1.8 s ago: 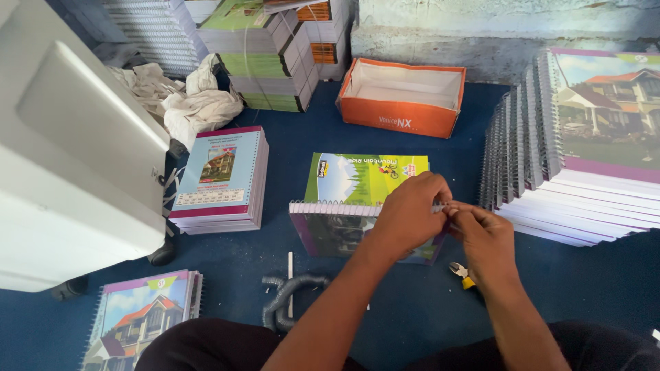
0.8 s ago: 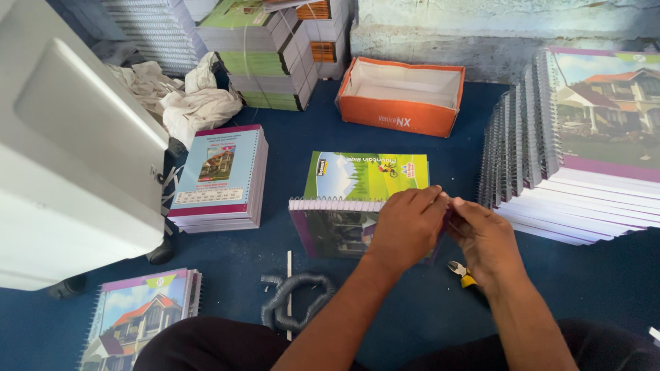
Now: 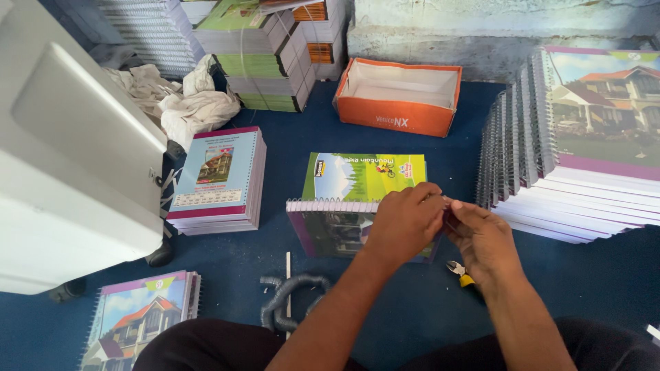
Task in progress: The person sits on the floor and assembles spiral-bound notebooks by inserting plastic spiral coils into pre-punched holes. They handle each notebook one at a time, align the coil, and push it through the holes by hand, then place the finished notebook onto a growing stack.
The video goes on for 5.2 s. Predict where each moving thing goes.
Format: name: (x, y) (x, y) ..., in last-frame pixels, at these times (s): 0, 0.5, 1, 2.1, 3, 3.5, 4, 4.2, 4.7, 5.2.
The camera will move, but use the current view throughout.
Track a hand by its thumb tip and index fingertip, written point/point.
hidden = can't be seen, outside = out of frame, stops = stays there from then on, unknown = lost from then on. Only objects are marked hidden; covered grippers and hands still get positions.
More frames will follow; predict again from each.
spiral notebook with house cover: (361, 228) (361, 226) (362, 228) (365, 228) (383, 221) (383, 203) (387, 219) (393, 223) (414, 249) (415, 255)
left hand: (442, 215)/(441, 203) (441, 216)/(447, 194) (441, 217)/(438, 201) (429, 225)/(433, 189) (380, 207)/(382, 189) (384, 165)/(372, 126) (394, 175)/(388, 134) (390, 166)/(402, 144) (376, 204)/(398, 187) (367, 232)/(370, 212)
right hand: (456, 202)/(448, 203) (459, 200)/(451, 202) (452, 200)/(445, 204) (455, 218)/(446, 194) (463, 199)/(489, 195) (429, 202)/(399, 226) (420, 205)/(393, 218) (419, 211)/(394, 226) (410, 240)/(388, 246) (436, 224)/(402, 234)

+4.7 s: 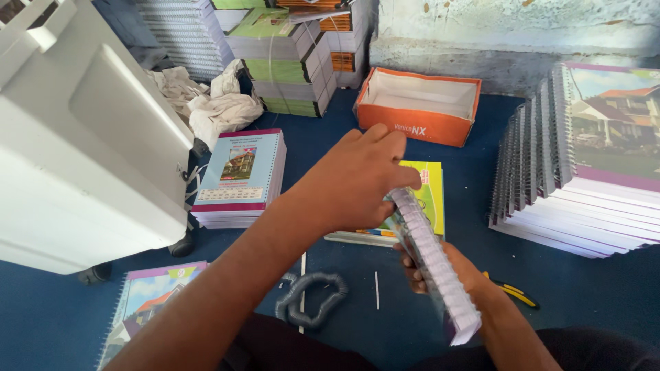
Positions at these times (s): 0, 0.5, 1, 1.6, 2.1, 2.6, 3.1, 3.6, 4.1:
spiral notebook with house cover: (425, 253) (426, 258) (390, 239) (375, 235) (368, 233) stops
left hand: (391, 206)/(414, 191) (382, 232)/(386, 213) (368, 232)/(370, 218) (371, 238)/(364, 220) (447, 229)/(446, 213) (447, 225)/(442, 209) stops
right hand: (421, 245)/(397, 250) (447, 229)/(413, 239) (482, 193)/(443, 204) (429, 241)/(436, 207) (463, 233)/(458, 206) (452, 222)/(446, 221) (451, 221)/(445, 215) (452, 219)/(444, 216) (455, 219)/(445, 222)

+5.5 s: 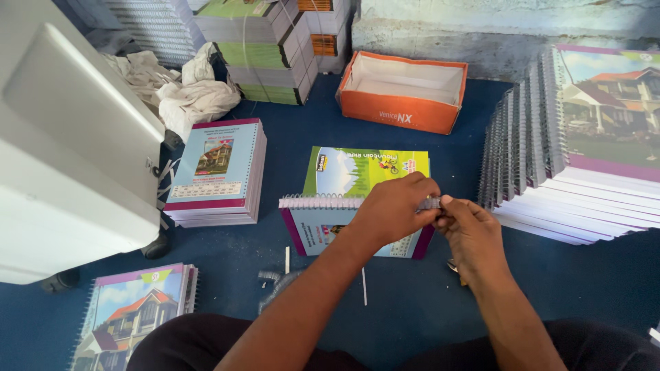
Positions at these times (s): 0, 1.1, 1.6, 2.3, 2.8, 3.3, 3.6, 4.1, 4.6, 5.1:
spiral notebook with house cover: (359, 223) (358, 224) (362, 225) (378, 228) (374, 229) (375, 227) (386, 233) (405, 197) (372, 220) (376, 209)
left hand: (438, 215)/(436, 195) (408, 228)/(400, 194) (294, 223)/(279, 187) (324, 226)/(319, 207) (323, 228)/(320, 206) (324, 229)/(322, 207) (312, 241)/(329, 220) (348, 214)/(363, 222) (348, 202)/(374, 213) (316, 195)/(337, 195)
right hand: (447, 198)/(446, 206) (416, 230)/(417, 202) (414, 225)/(421, 212) (429, 232)/(433, 212) (432, 223)/(448, 176) (386, 220)/(373, 201) (398, 220)/(382, 201) (426, 192)/(398, 175) (397, 198)/(362, 191) (409, 201)/(427, 149)

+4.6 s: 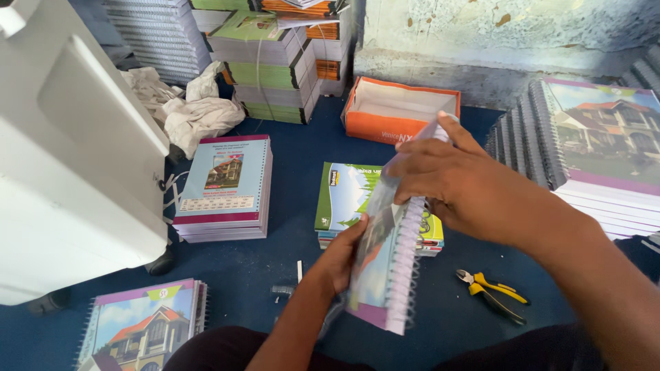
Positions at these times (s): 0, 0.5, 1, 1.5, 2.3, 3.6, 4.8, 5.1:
spiral notebook with house cover: (397, 232) (393, 222) (415, 219) (558, 144) (640, 131) (617, 141) (613, 140) (620, 141)
left hand: (367, 215)/(390, 226) (337, 208)/(353, 208) (358, 199)/(363, 195) (487, 126)/(488, 120) (589, 103)/(583, 104) (569, 121)/(550, 121) (560, 136)/(505, 129) (581, 132)/(519, 126)
right hand: (431, 210)/(399, 202) (433, 213)/(451, 165) (474, 203)/(459, 204) (636, 137)/(623, 135) outside outside outside outside

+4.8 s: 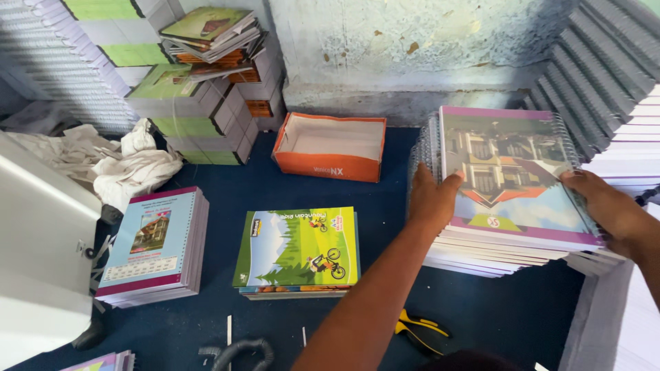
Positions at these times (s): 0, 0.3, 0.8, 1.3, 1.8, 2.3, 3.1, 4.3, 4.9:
left hand: (460, 175)/(420, 165) (468, 176)/(428, 163) (404, 231)/(417, 230) (410, 281)/(409, 258) (419, 289)/(412, 251) (414, 255)/(417, 254) (415, 258)/(414, 247) (425, 245)/(416, 250) (425, 249)/(431, 241)
right hand: (569, 175)/(566, 183) (576, 179)/(581, 169) (530, 190)/(536, 179) (513, 199)/(518, 196) stops

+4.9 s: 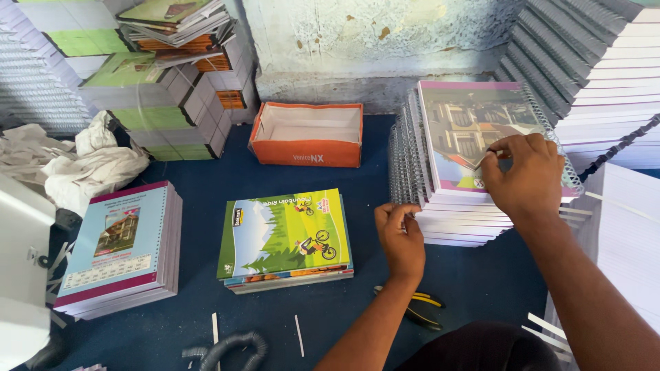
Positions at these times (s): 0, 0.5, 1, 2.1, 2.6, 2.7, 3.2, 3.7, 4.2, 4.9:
left hand: (412, 218)/(418, 208) (427, 203)/(420, 214) (425, 200)/(419, 175) (457, 186)/(434, 179) (448, 185)/(442, 164) (449, 185)/(449, 169) (448, 186)/(450, 170) (446, 187)/(438, 164) (328, 242)/(325, 223) (221, 257)/(206, 246)
right hand: (490, 158)/(496, 155) (491, 159)/(497, 156) (491, 158)/(496, 155) (490, 158)/(496, 152) (491, 158)/(495, 151) (491, 158)/(495, 152) (491, 158)/(496, 151) (493, 158)/(498, 155) (492, 161)/(499, 158) (345, 208)/(350, 191)

